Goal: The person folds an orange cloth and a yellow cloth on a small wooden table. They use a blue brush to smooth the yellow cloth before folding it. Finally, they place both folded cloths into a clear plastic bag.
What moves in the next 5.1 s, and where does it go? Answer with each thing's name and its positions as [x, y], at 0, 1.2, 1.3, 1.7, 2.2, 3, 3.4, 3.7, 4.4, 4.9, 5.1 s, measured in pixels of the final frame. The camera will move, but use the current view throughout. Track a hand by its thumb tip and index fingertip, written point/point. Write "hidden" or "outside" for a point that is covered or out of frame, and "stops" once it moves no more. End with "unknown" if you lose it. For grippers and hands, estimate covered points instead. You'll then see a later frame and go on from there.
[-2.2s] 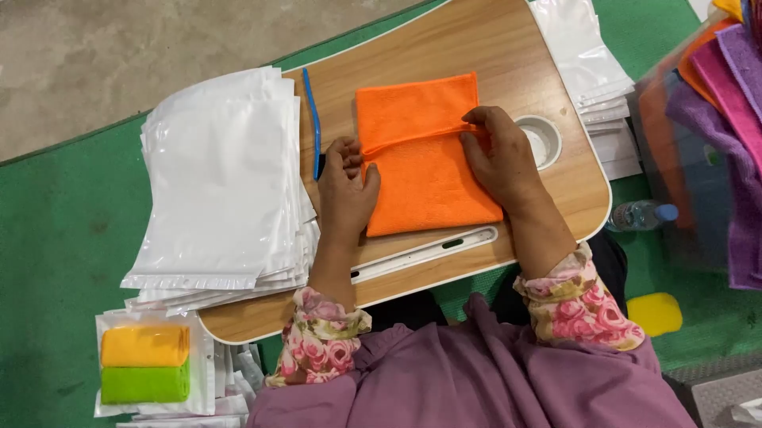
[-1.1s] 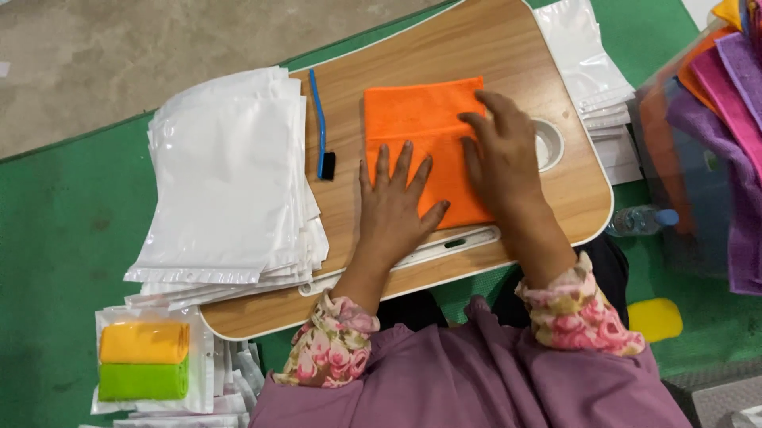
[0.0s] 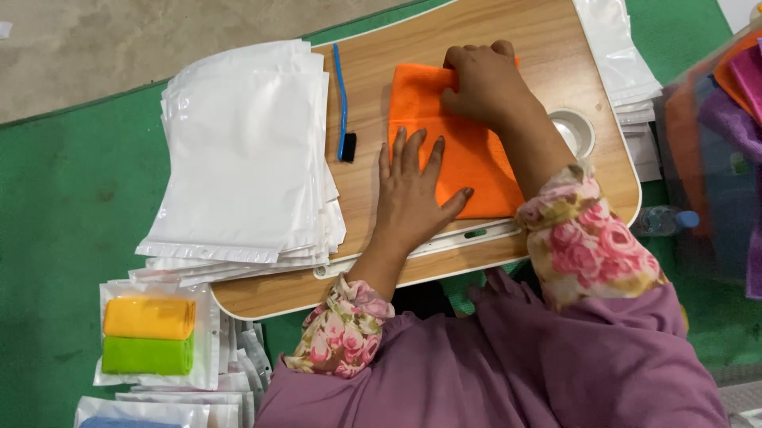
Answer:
orange cloth: [457, 140] [457, 166] [456, 166] [456, 164] [455, 164] [460, 153] [464, 171] [462, 173] [464, 176] [476, 114] [474, 106]
left hand: [469, 189]/[440, 141] [395, 160]/[403, 138] [395, 159]/[403, 137] [396, 151]/[399, 131] [387, 148]/[395, 127] [384, 146]/[389, 130] [387, 195]/[397, 182] [393, 207]/[401, 201] [417, 203]/[389, 153] [414, 144]/[413, 106] [454, 143]/[456, 105]
right hand: [455, 91]/[452, 79] [489, 153]/[487, 150] [488, 151]/[485, 148] [506, 158]/[488, 149] [500, 159]/[489, 153] [530, 124]/[515, 108] [529, 172]/[515, 159] [533, 184]/[516, 170] [511, 190]/[536, 134] [524, 109]/[550, 53] [522, 107]/[542, 54]

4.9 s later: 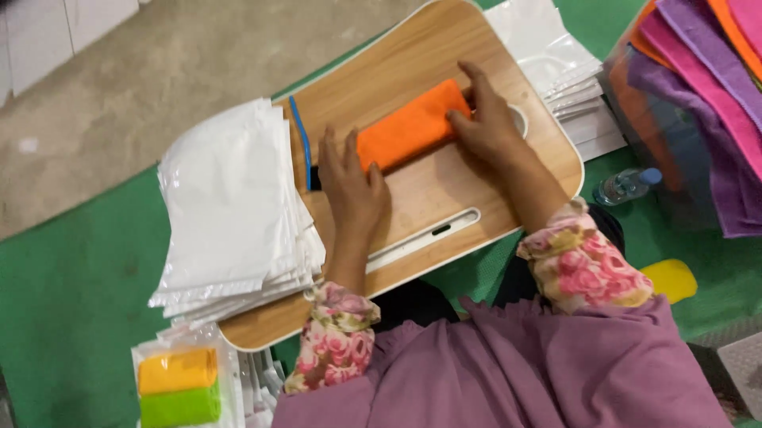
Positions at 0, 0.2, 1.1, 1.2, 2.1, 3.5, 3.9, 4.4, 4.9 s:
orange cloth: [412, 127] [411, 122] [404, 130] [405, 131] [397, 130] [410, 85] [440, 27] [434, 33] [445, 30]
left hand: [367, 163]/[355, 132] [404, 155]/[397, 123] [415, 161]/[396, 130] [401, 157]/[392, 132] [375, 158]/[324, 120] [379, 119]/[368, 100] [410, 60]/[401, 41] [411, 62]/[408, 43] [428, 64]/[411, 34]
right hand: [453, 114]/[461, 63] [452, 112]/[456, 65] [425, 102]/[431, 75] [428, 106]/[439, 79] [426, 101]/[439, 53] [453, 65]/[470, 34] [488, 4]/outside [436, 45]/[440, 10] [551, 35]/[554, 4]

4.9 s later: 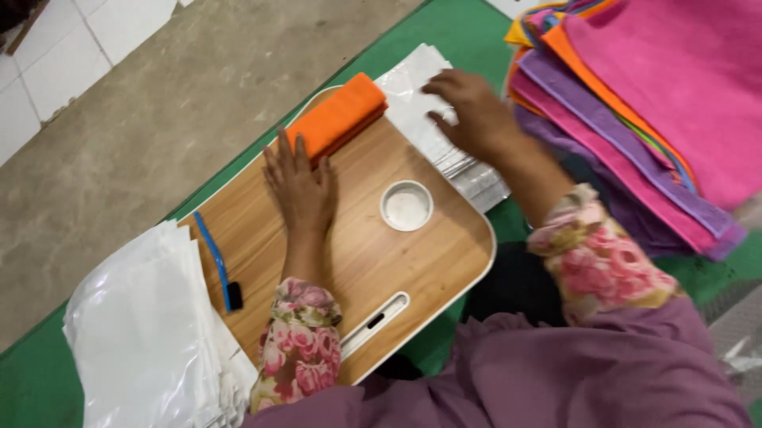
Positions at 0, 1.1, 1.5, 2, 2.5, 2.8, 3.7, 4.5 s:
yellow cloth: hidden hidden hidden [571, 30] [571, 30] [571, 30] [586, 23] [595, 66]
pink cloth: [679, 83] [748, 76] outside [760, 66] outside outside outside outside
second orange cloth: [595, 89] [595, 89] [595, 89] [629, 60] [636, 51] [623, 55] [658, 49] [728, 90]
left hand: [323, 160]/[300, 135] [507, 198]/[505, 182] [516, 182]/[519, 164] [579, 150]/[592, 125] [583, 135]/[592, 112] [586, 137]/[594, 110] [645, 94]/[610, 93] [592, 2]/outside
right hand: [430, 115]/[423, 90] [680, 96]/[673, 93] [611, 114]/[627, 87] [674, 98]/[691, 83] [643, 89]/[646, 70] [614, 103]/[623, 90] [647, 111]/[640, 93] outside

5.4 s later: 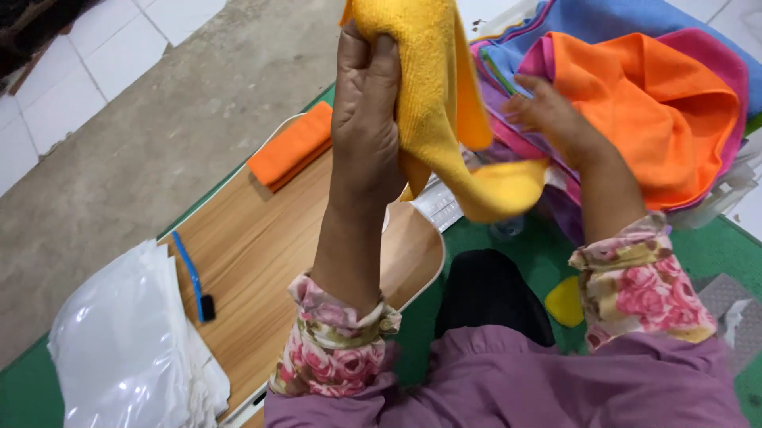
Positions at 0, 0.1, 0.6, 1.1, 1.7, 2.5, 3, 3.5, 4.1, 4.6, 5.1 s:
yellow cloth: [426, 95] [397, 115] [340, 285] [345, 280] [297, 238] [292, 243] [325, 232] [317, 235] [295, 258] [299, 262] [304, 271]
blue brush: [194, 276] [194, 276] [194, 276] [194, 276] [194, 276] [194, 276] [193, 268] [177, 287] [386, 217] [422, 232] [415, 240]
left hand: [385, 42]/[389, 6] [340, 73]/[346, 46] [226, 338]/[206, 317] [243, 318]/[238, 293] [183, 287]/[157, 260] [270, 336]/[252, 311] [299, 323]/[304, 316] [286, 335]/[286, 317] [237, 369]/[230, 346] [252, 390]/[241, 360] [265, 400]/[254, 370]
right hand: [511, 101]/[514, 77] [473, 139]/[466, 104] [380, 209]/[370, 188] [398, 197]/[393, 188] [321, 123]/[323, 125] [264, 284]/[252, 275] [219, 296]/[199, 298] [173, 300]/[146, 290] [367, 235]/[372, 204] [410, 246]/[409, 218] [424, 251]/[400, 224]

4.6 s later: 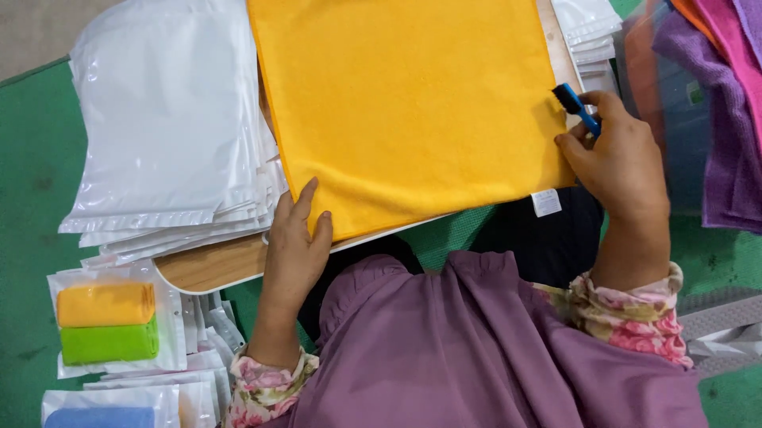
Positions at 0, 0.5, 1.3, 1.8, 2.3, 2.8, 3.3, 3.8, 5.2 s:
yellow cloth: [411, 97] [420, 110] [421, 98] stops
blue brush: [589, 121] [578, 127] [438, 184] [418, 194] [576, 142] [423, 191] [456, 142] [568, 94] [559, 43]
left hand: [323, 213]/[314, 178] [335, 228]/[326, 194] [392, 215]/[356, 156] [397, 222]/[352, 153] [392, 226]/[344, 152] [389, 218]/[338, 152] [394, 209]/[332, 136] [386, 180]/[342, 121] [370, 172]/[335, 122]
right hand: [571, 131]/[582, 98] [586, 144]/[573, 100] [462, 217]/[442, 188] [453, 226]/[431, 201] [592, 192]/[589, 153] [469, 231]/[434, 195] [497, 192]/[474, 155] [585, 148]/[580, 112] [576, 85]/[568, 60]

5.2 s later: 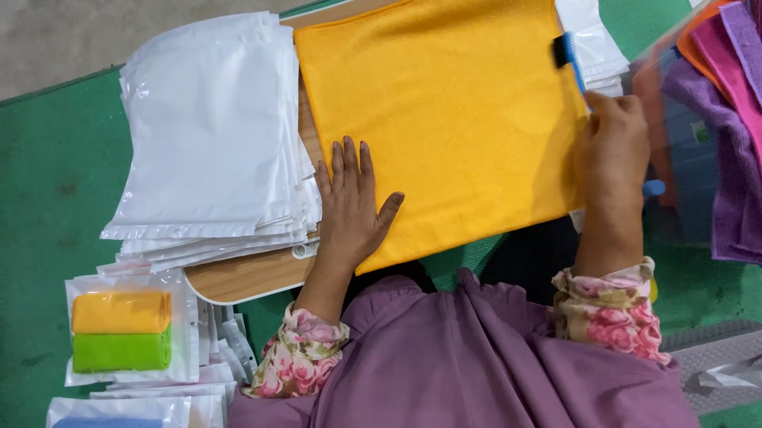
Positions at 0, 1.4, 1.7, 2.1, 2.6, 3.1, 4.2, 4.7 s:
blue brush: [579, 81] [568, 54] [458, 155] [612, 149] [562, 175] [412, 158] [307, 141] [307, 141]
right hand: [593, 119]/[586, 96] [584, 89]/[573, 63] [497, 191]/[482, 169] [634, 195]/[625, 166] [593, 213]/[581, 190] [453, 205]/[426, 173] [399, 200]/[381, 171] [595, 221]/[581, 197]

